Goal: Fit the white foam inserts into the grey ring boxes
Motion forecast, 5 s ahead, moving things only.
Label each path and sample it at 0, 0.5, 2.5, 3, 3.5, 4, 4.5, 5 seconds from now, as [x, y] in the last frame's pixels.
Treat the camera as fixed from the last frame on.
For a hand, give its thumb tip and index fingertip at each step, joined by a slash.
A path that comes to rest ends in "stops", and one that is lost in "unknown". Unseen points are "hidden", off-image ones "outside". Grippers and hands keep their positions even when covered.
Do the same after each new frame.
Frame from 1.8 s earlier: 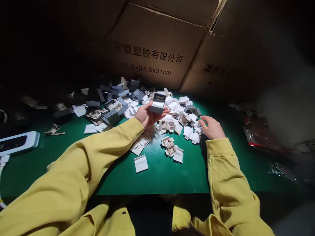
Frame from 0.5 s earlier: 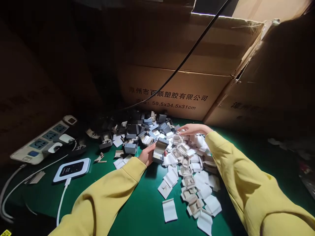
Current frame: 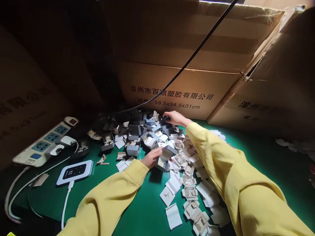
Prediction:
grey hinged ring box: [166, 157] [168, 157] hidden [162, 161] [163, 167] [164, 174] [165, 180] [129, 171]
open dark grey ring box: [166, 119] hidden [199, 121] stops

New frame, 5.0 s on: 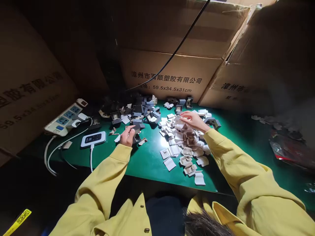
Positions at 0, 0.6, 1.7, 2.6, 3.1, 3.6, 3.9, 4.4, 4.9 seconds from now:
grey hinged ring box: [135, 135] [163, 127] [181, 133] [184, 135] [186, 137] [187, 141] [184, 141] [174, 134] [174, 135]
white foam lid insert: hidden [191, 127] [193, 131] [189, 131] [187, 132] [187, 136] [183, 134] [176, 130] [177, 130]
left hand: [135, 130]/[137, 128] [161, 120]/[168, 123] [179, 128]/[184, 129] [183, 132]/[184, 128] [184, 133]/[186, 129] [186, 137]/[186, 134] [187, 135]/[187, 135] [177, 127]/[182, 129] [178, 127]/[182, 130]
right hand: [180, 118]/[179, 120] [192, 129]/[190, 127] [194, 129]/[194, 127] [194, 134]/[191, 132] [192, 133]/[189, 133] [191, 134]/[190, 133] [189, 136]/[186, 131] [191, 139]/[191, 138] [193, 136]/[191, 136]

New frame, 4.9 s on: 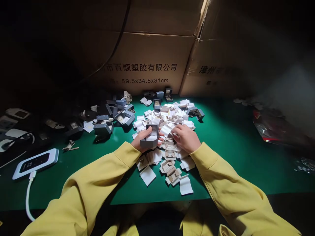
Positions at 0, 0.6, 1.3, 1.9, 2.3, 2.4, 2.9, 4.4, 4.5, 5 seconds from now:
white foam ring insert: [166, 130] [169, 143] [161, 132] [164, 133] [164, 133] [164, 134] [164, 133] [165, 129] [162, 132] [161, 136]
left hand: [153, 126]/[160, 130] [154, 131]/[160, 135] [147, 124]/[154, 127] [153, 128]/[159, 132] [154, 128]/[160, 132] [154, 127]/[160, 132] [153, 127]/[158, 131] [157, 131]/[155, 121] [159, 132]/[158, 124] [156, 132]/[157, 128]
right hand: [175, 135]/[172, 134] [168, 133]/[170, 133] [166, 138]/[164, 124] [168, 138]/[164, 127] [168, 138]/[164, 126] [168, 138]/[164, 127] [169, 136]/[163, 127] [165, 137]/[166, 126] [163, 140]/[163, 129] [161, 143]/[162, 132]

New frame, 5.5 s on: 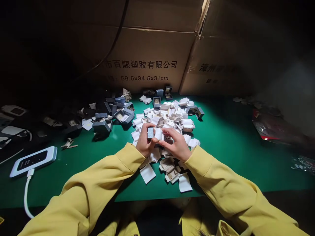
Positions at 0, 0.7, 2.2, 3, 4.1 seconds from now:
white foam ring insert: [159, 134] [159, 137] [155, 137] [156, 141] [155, 140]
left hand: [155, 140]/[154, 127] [158, 140]/[155, 127] [149, 129]/[150, 125] [154, 133]/[156, 129] [155, 132]/[155, 128]
right hand: [159, 142]/[159, 131] [158, 145]/[156, 133] [161, 142]/[157, 140] [159, 155]/[157, 148] [159, 153]/[157, 146]

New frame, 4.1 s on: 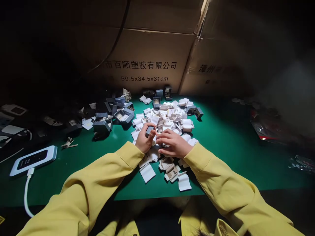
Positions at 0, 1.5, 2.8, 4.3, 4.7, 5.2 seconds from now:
left hand: [154, 131]/[155, 127] [158, 136]/[157, 128] [151, 128]/[152, 126] [145, 126]/[152, 125] [148, 128]/[154, 127] [148, 128]/[154, 126]
right hand: [159, 152]/[157, 146] [160, 143]/[155, 137] [157, 146]/[152, 136] [161, 141]/[156, 140] [162, 142]/[155, 142] [160, 143]/[155, 142]

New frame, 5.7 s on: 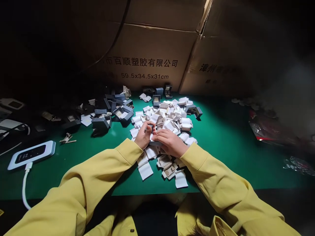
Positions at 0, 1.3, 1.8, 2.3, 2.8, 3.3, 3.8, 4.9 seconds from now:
grey hinged ring box: [154, 136] [156, 127] [157, 129] [157, 129] [157, 129] [162, 140] [162, 143] [194, 110]
white foam ring insert: [153, 137] [160, 129] [160, 131] [160, 132] [159, 131] hidden hidden hidden
left hand: [149, 127]/[154, 126] [154, 129]/[155, 118] [154, 129]/[158, 122] unknown
right hand: [158, 142]/[153, 142] [167, 132]/[163, 126] [167, 132]/[162, 130] [167, 134]/[159, 131] [167, 134]/[158, 132] [159, 140]/[159, 140] [159, 141]/[160, 139] [190, 116]/[192, 110]

